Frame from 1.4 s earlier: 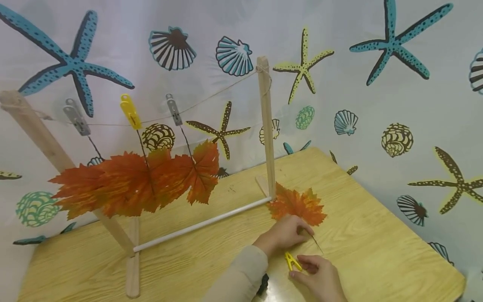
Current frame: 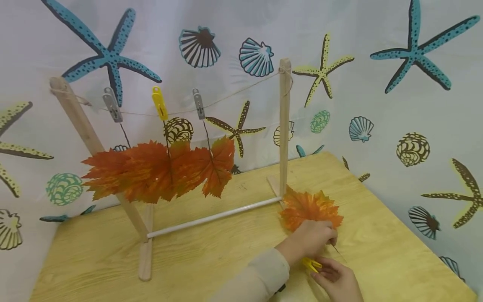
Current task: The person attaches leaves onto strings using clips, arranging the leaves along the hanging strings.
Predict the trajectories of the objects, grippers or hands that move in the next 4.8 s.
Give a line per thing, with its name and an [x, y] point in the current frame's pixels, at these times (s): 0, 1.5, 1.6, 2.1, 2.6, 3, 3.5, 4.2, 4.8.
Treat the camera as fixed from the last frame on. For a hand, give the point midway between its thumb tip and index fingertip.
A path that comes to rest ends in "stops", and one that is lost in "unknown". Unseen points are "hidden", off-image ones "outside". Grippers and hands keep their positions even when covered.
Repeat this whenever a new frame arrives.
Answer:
orange maple leaf: [309, 210] [267, 229] [265, 228] [260, 225] [256, 214] [254, 203] [251, 191] [250, 175] [249, 165]
yellow clothespin: [311, 265] [307, 238] [306, 234] [301, 223] [294, 196] [285, 179] [278, 157] [258, 123] [245, 96]
left hand: [309, 236] [274, 199] [271, 195] [259, 185] [250, 175] [245, 165] [240, 152] [231, 138] [227, 126]
right hand: [293, 253] [287, 220] [286, 217] [281, 208] [274, 186] [266, 170] [256, 152] [239, 121] [226, 94]

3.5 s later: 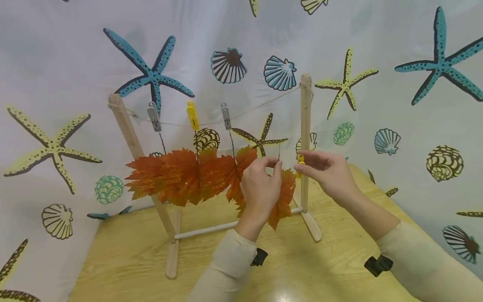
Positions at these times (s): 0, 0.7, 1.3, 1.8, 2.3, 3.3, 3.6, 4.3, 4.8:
orange maple leaf: [273, 197] [273, 182] [271, 172] [270, 166] [268, 160] [266, 158] [266, 164] stops
yellow clothespin: [300, 165] [281, 133] [269, 108] [265, 91] [262, 100] [261, 106] [262, 109] [260, 109] [259, 107]
left hand: [264, 160] [255, 146] [252, 135] [250, 130] [249, 127] [247, 127] [246, 128] [247, 135] [245, 140]
right hand: [278, 160] [263, 131] [252, 107] [248, 92] [244, 98] [242, 101] [242, 104] [245, 110] [251, 118]

